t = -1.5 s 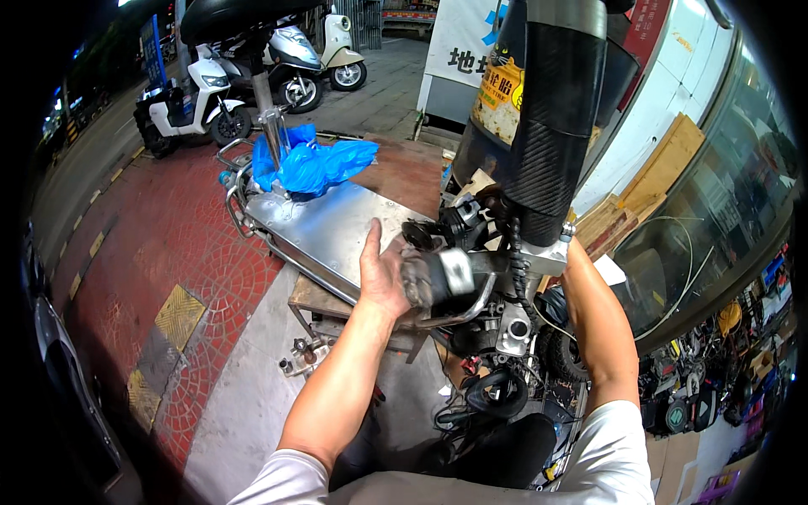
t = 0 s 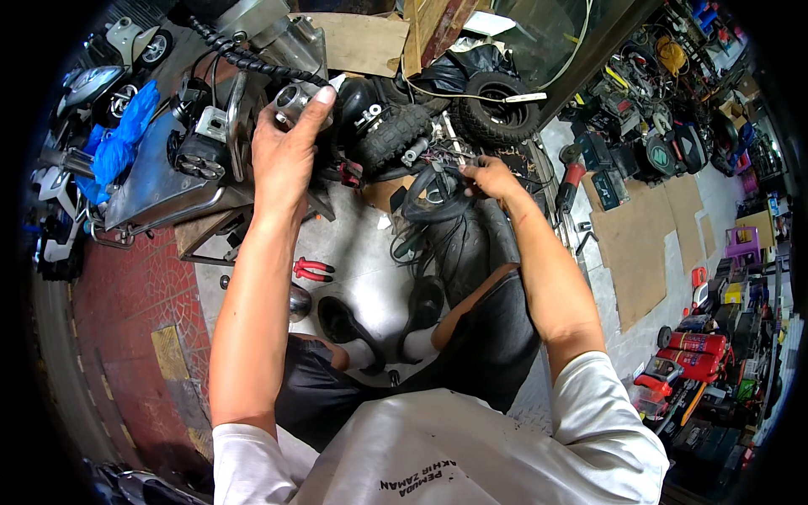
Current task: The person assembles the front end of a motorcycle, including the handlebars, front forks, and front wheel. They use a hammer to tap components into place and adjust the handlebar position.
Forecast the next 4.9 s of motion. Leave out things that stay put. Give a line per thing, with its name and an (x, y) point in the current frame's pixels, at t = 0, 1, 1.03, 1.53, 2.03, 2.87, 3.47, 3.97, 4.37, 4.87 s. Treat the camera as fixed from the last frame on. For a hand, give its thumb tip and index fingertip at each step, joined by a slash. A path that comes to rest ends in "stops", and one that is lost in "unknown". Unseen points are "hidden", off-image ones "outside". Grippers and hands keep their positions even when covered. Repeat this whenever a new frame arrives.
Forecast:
knobby front wheel with fork legs: (398, 134) (372, 146) (370, 147) (368, 288) (373, 308) (391, 282) (412, 245) (389, 148) (394, 137) (371, 119)
left hand: (327, 94)/(309, 95) (286, 191)/(302, 176) (288, 197)/(304, 188) (332, 263)/(334, 272) (335, 300)/(337, 298) (360, 263)/(348, 258) (419, 198)/(391, 190) (401, 180)/(382, 176) (394, 177)/(377, 182) (375, 170)/(361, 176)
right hand: (459, 167)/(464, 168) (396, 150)/(441, 143) (397, 158)/(443, 147) (382, 296)/(418, 261) (397, 280)/(404, 277) (410, 218)/(400, 229) (447, 115)/(446, 127) (412, 100)/(413, 110) (391, 102)/(393, 114) (364, 96)/(367, 108)

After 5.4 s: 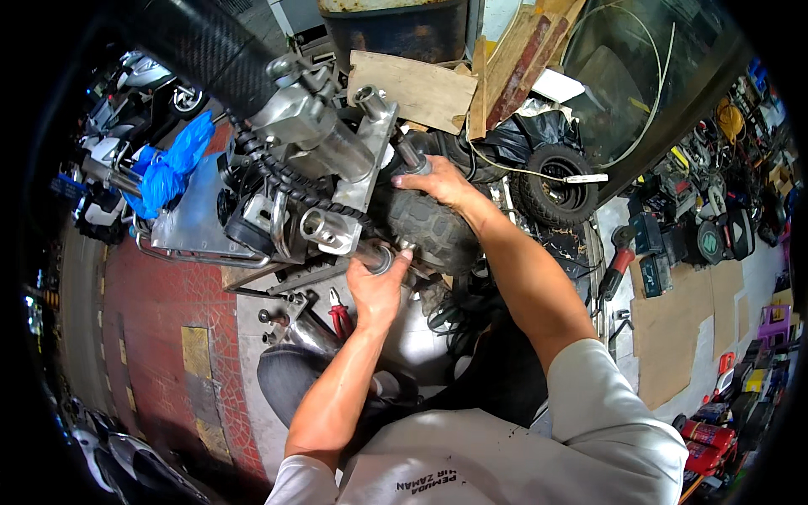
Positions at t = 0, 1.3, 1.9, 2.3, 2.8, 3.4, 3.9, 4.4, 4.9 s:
knobby front wheel with fork legs: (429, 227) (414, 220) (413, 221) (415, 228) (417, 227) (411, 218) (420, 219) stops
left hand: (408, 253)/(391, 252) (368, 238)/(358, 227) (366, 234)/(358, 225) (371, 244)/(363, 236) (367, 236)/(360, 232) (368, 236)/(364, 230) (374, 232)/(369, 228) (376, 231)/(371, 224) (354, 258)/(370, 231)
right hand: (397, 182)/(405, 179) (390, 171)/(408, 147) (391, 171)/(409, 147) (394, 182)/(411, 160) (391, 178)/(410, 154) (387, 172)/(397, 155) (394, 166)/(406, 163) (395, 166)/(404, 163) (394, 170)/(402, 168)

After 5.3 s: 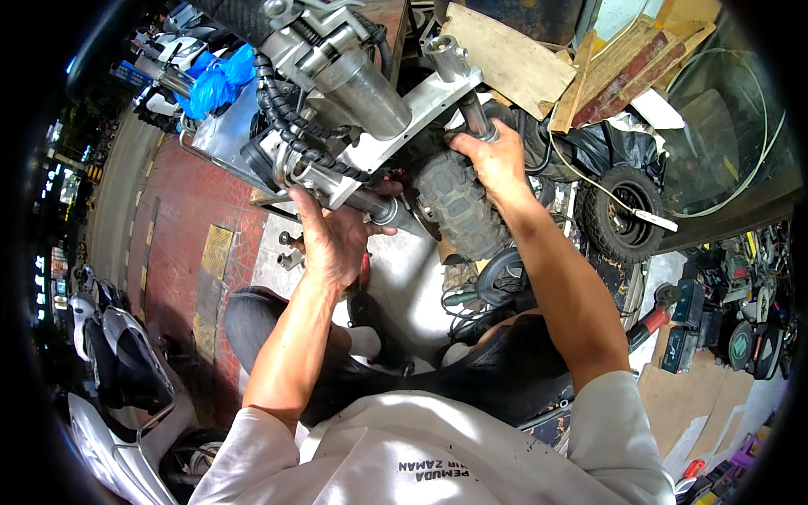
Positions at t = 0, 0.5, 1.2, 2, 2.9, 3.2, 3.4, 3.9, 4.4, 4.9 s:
carbon handlebar stem with metal fork clamp: (316, 40) (298, 46) (307, 47) (317, 52) (309, 51) (314, 54) (314, 49) stops
left hand: (284, 192)/(379, 168) (299, 167)/(371, 170) (311, 172)/(375, 181) (329, 174)/(378, 184) (287, 176)/(375, 173) (291, 175)/(379, 184) (280, 172)/(369, 184) (278, 178)/(360, 174) (274, 172)/(366, 167) (268, 175)/(357, 166)
right hand: (454, 138)/(467, 134) (456, 156)/(478, 149) (461, 149)/(477, 142) (458, 143)/(468, 139) (451, 137)/(454, 138) (450, 140)/(453, 141) (455, 140)/(453, 136) (494, 210)/(468, 198) (471, 218)/(463, 197) (493, 219)/(473, 203)

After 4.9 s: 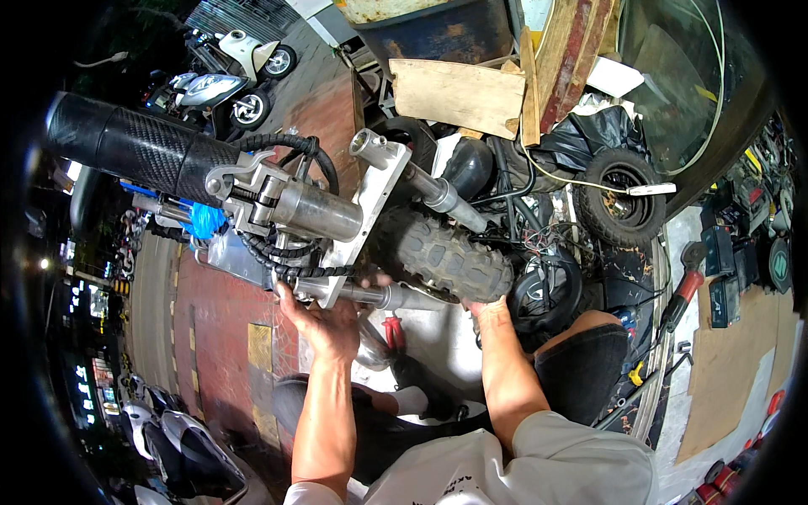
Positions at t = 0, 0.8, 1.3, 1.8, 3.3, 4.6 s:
carbon handlebar stem with metal fork clamp: (255, 193) (258, 188) (319, 229) (341, 215) (362, 167) (322, 179)
left hand: (271, 288)/(344, 258) (273, 282)/(334, 246) (287, 299)/(338, 258) (296, 303)/(353, 263) (398, 272)/(395, 263) (381, 271)/(383, 268)
right hand: (496, 255)/(473, 247) (498, 252)/(478, 245) (499, 190)/(481, 195) (459, 166)/(444, 201) (474, 158)/(459, 176) (427, 191)/(426, 180)

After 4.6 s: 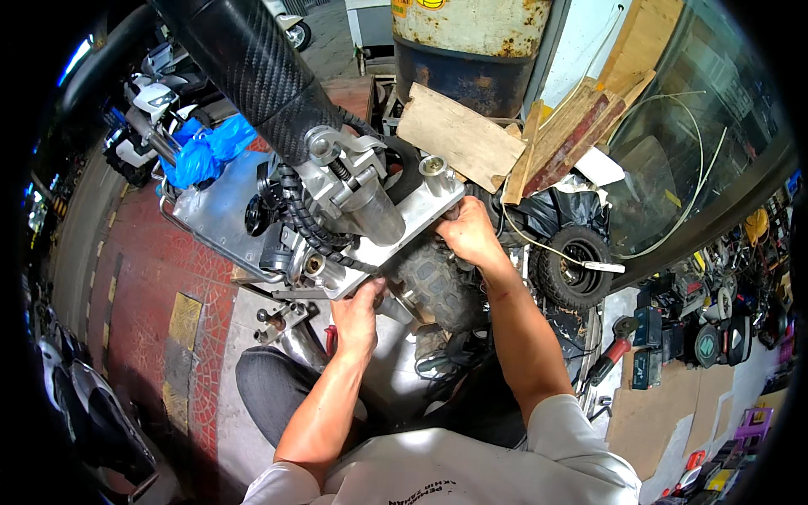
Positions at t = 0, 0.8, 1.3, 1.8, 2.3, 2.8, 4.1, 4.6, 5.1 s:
knobby front wheel with fork legs: (436, 284) (429, 286) (425, 286) (427, 287) (437, 284) (435, 283) (468, 287) (435, 292) (424, 294)
carbon handlebar stem with metal fork clamp: (341, 174) (264, 155) (252, 135) (290, 138) (303, 144) (293, 147) (402, 147) (376, 164) (388, 174)
left hand: (376, 280)/(377, 278) (450, 129)/(421, 153) (467, 138)/(445, 156) (347, 319)/(350, 319) (281, 287)/(349, 256) (278, 273)/(339, 254) (346, 249)/(384, 254) (322, 264)/(362, 266) (328, 268)/(362, 270)
right hand: (434, 219)/(432, 209) (430, 222)/(426, 212) (433, 221)/(428, 211) (429, 220)/(428, 214) (425, 211)/(424, 198) (421, 211)/(421, 201) (500, 167)/(469, 170) (457, 151)/(435, 165) (459, 152)/(438, 160)

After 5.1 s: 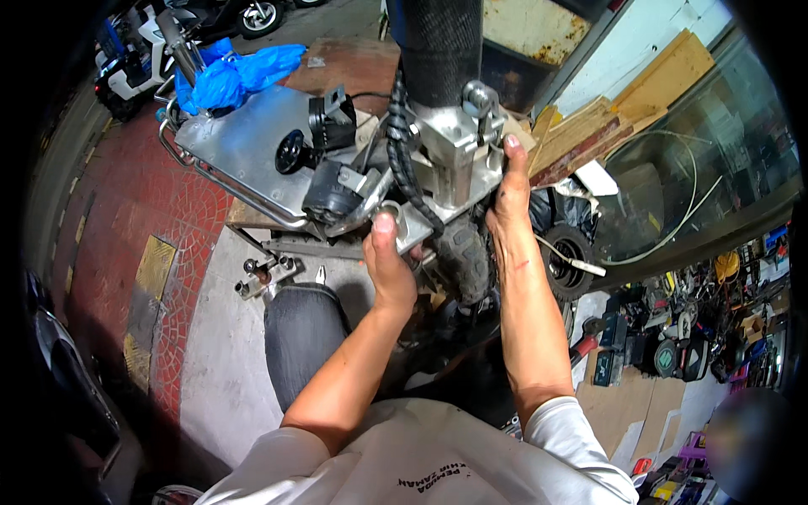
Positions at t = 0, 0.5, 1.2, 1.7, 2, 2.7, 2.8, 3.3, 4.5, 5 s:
knobby front wheel with fork legs: (462, 259) (469, 259) (463, 260) (457, 257) (441, 250) (460, 256) (462, 260) (466, 262) (441, 253) (435, 254)
carbon handlebar stem with metal fork clamp: (452, 139) (423, 120) (370, 87) (379, 74) (369, 57) (402, 60) (397, 69) (395, 81) (389, 68) (370, 68)
wooden-handled hammer: hidden hidden hidden hidden hidden (434, 448) (436, 446) (595, 391) (476, 281) (467, 287)
left hand: (378, 217)/(404, 226) (356, 204)/(392, 201) (348, 204)/(380, 200) (351, 198)/(388, 204) (350, 186)/(370, 172) (346, 173)/(387, 196) (343, 178)/(387, 205) (343, 186)/(386, 207) (359, 193)/(394, 210) (347, 193)/(386, 202)
right hand: (515, 137)/(486, 139) (480, 202)/(486, 182) (516, 207)/(478, 200) (515, 200)/(472, 199) (679, 314)/(665, 296) (423, 459)/(433, 460) (423, 461)/(433, 461) (587, 407)/(582, 398) (479, 290)/(473, 277) (481, 301)/(472, 284)

